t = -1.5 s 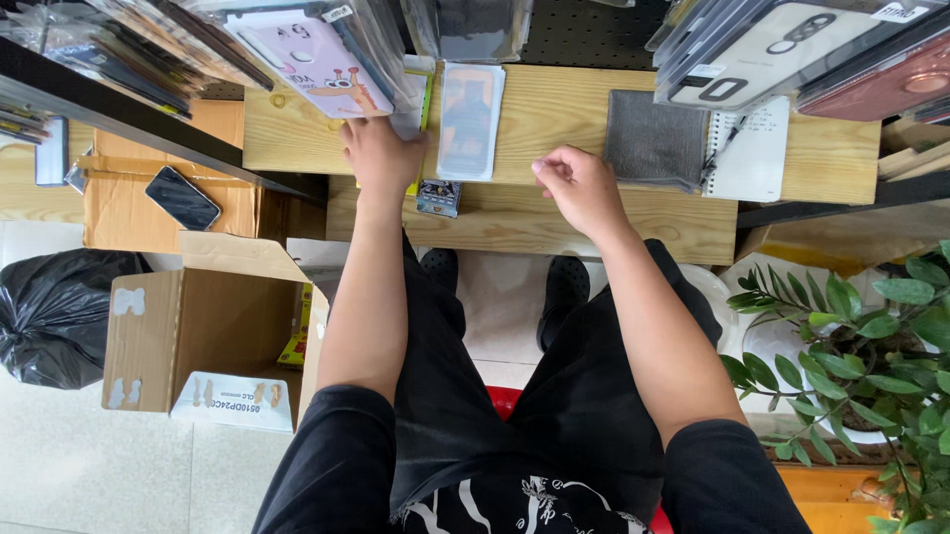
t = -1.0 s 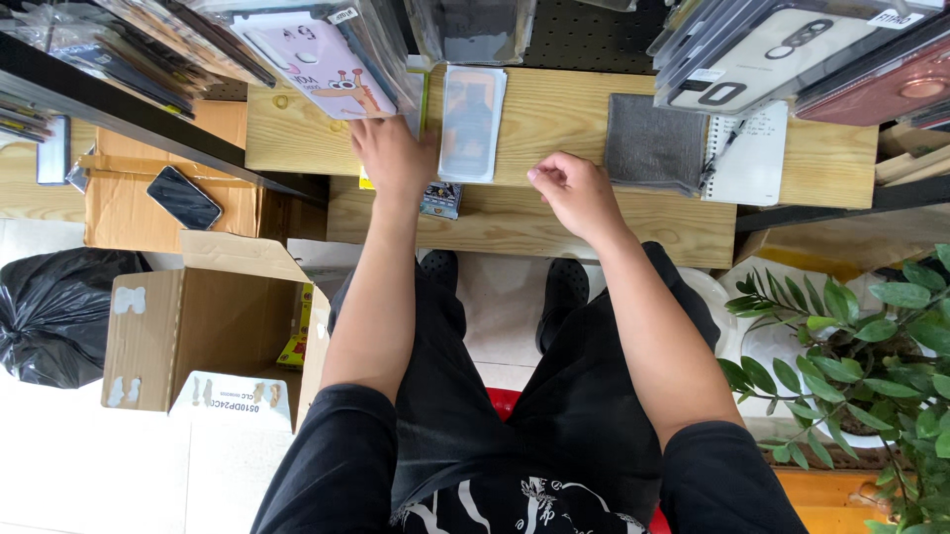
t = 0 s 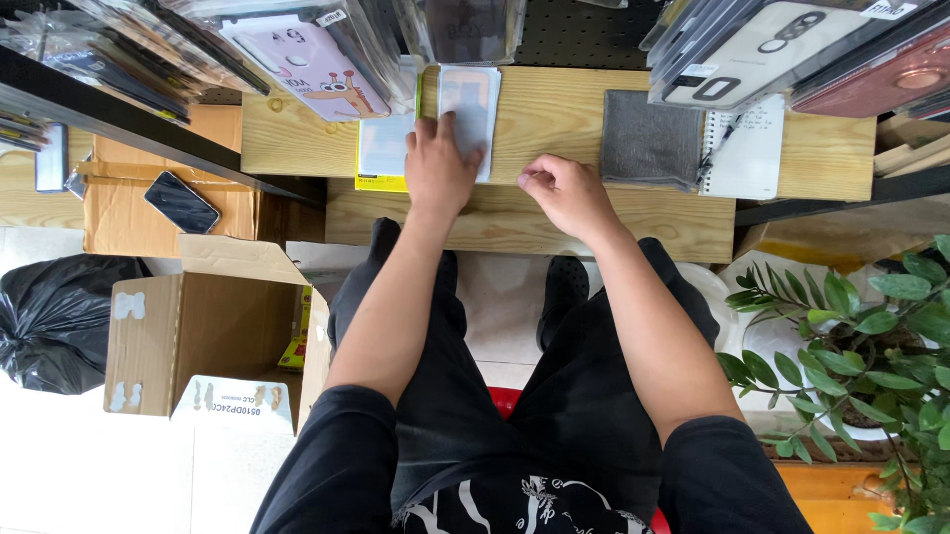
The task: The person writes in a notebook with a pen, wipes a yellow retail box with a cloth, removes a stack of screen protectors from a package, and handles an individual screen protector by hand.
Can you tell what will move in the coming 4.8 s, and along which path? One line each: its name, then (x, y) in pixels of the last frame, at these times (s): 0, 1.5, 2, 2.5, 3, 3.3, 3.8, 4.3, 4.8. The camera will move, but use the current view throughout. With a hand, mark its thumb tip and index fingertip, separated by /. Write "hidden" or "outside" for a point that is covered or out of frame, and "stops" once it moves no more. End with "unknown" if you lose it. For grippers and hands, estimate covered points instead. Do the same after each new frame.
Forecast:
white translucent paper sleeve: (468, 122) (549, 172) (537, 173) (525, 169) (526, 180) (539, 184) (554, 221) (552, 242) (556, 284)
screen protector with yellow tiger backing: hidden hidden hidden (526, 164) (527, 173) (540, 177) (560, 214) (599, 173) (638, 182)
left hand: (477, 145)/(447, 118) (554, 190)/(547, 192) (541, 188)/(530, 194) (526, 176)/(525, 187) (528, 187)/(529, 192) (539, 196)/(537, 200) (548, 231)/(548, 234) (545, 249)/(553, 242) (551, 243)/(611, 260)
right hand: (524, 182)/(521, 175) (549, 155)/(555, 153) (534, 159)/(541, 153) (524, 153)/(531, 146) (527, 160)/(531, 156) (557, 150)/(561, 135) (595, 165)/(594, 165) (651, 154)/(591, 113) (727, 134)/(661, 98)

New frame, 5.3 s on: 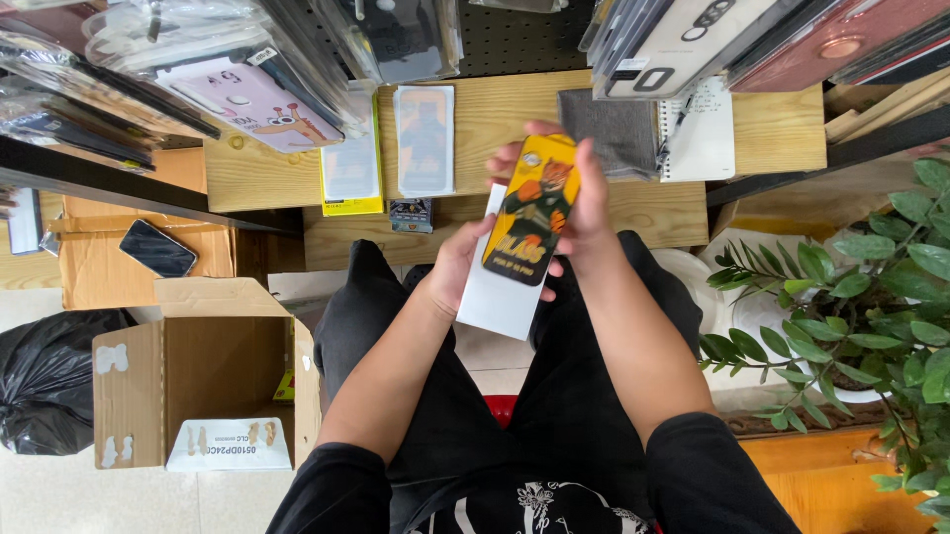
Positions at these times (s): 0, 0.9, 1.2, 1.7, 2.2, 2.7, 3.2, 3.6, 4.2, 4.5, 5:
white translucent paper sleeve: (496, 294) (443, 239) (434, 237) (390, 212) (440, 235) (444, 240) (423, 234) (390, 214) (425, 227) (437, 233) (418, 217)
screen protector with yellow tiger backing: (530, 209) (477, 222) (470, 214) (421, 188) (470, 221) (472, 220) (457, 221) (423, 201) (458, 215) (472, 226) (451, 207)
left hand: (494, 215)/(558, 226) (445, 183)/(508, 182) (434, 177)/(488, 173) (374, 159)/(436, 139) (446, 186)/(496, 187) (448, 181)/(506, 180) (416, 173)/(456, 136) (376, 161)/(414, 128) (411, 164)/(456, 133) (437, 174)/(485, 145) (409, 162)/(450, 131)
right hand: (588, 141)/(528, 122) (526, 208)/(495, 140) (484, 231)/(456, 170) (444, 304)/(411, 256) (488, 216)/(488, 146) (460, 241)/(444, 178) (446, 275)/(419, 218) (434, 322)/(401, 269) (472, 258)/(441, 203) (493, 216)/(480, 148) (468, 252)/(445, 188)

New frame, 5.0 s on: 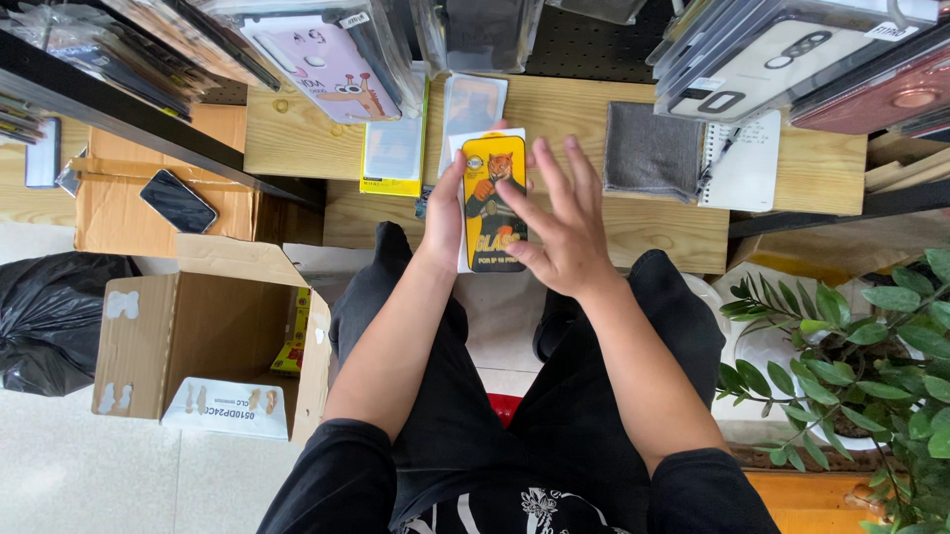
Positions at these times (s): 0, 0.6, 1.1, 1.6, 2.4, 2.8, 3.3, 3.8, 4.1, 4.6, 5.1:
white translucent paper sleeve: (462, 208) (443, 199) (453, 221) (460, 230) (500, 223) (521, 234) (526, 234) (518, 219) (475, 216) (493, 220) (507, 233)
screen protector with yellow tiger backing: (496, 203) (474, 190) (469, 185) (466, 185) (470, 201) (491, 219) (495, 219) (487, 203) (486, 197) (506, 217) (524, 230)
left hand: (463, 152)/(507, 127) (428, 142)/(462, 119) (421, 142)/(457, 129) (422, 147)/(459, 136) (445, 154)/(490, 130) (462, 160)/(513, 142) (460, 158)/(510, 138) (451, 148)/(489, 129) (460, 145)/(481, 131) (480, 155)/(501, 141) (542, 220)/(542, 150)
right hand: (511, 250)/(498, 183) (483, 303)/(452, 259) (503, 294)/(476, 240) (509, 275)/(486, 229) (532, 276)/(495, 225) (557, 223)/(532, 169) (546, 215)/(532, 160) (540, 223)/(514, 183) (506, 277)/(479, 258) (529, 247)/(494, 218) (553, 217)/(520, 176)

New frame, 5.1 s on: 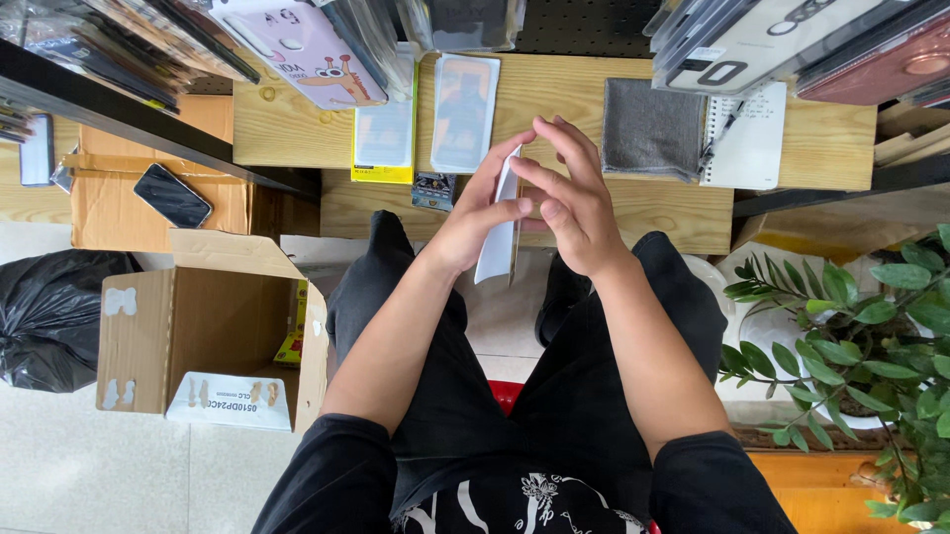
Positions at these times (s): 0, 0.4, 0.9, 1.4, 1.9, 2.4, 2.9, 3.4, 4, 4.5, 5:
white translucent paper sleeve: (500, 220) (505, 212) (505, 213) (526, 196) (540, 200) (550, 211) (548, 210) (533, 189) (479, 177) (490, 182) (493, 183)
screen protector with yellow tiger backing: (517, 217) (522, 214) (521, 213) (544, 196) hidden hidden hidden (556, 187) (610, 191) stops
left hand: (536, 205)/(535, 133) (537, 200)/(525, 129) (532, 189)/(524, 136) (555, 242)/(523, 123) (554, 253)/(531, 132) (557, 260)/(549, 142) (557, 264)/(541, 142) (556, 236)/(520, 123) (508, 176)/(483, 117) (517, 180)/(495, 125) (520, 181)/(498, 125)
right hand: (546, 202)/(511, 160) (531, 198)/(525, 143) (503, 237)/(536, 128) (524, 221)/(555, 121) (573, 187)/(565, 122) (583, 158)/(565, 143) (577, 169)/(560, 134) (556, 185)/(566, 115) (675, 143)/(631, 100) (664, 142)/(622, 103) (666, 143)/(621, 105)

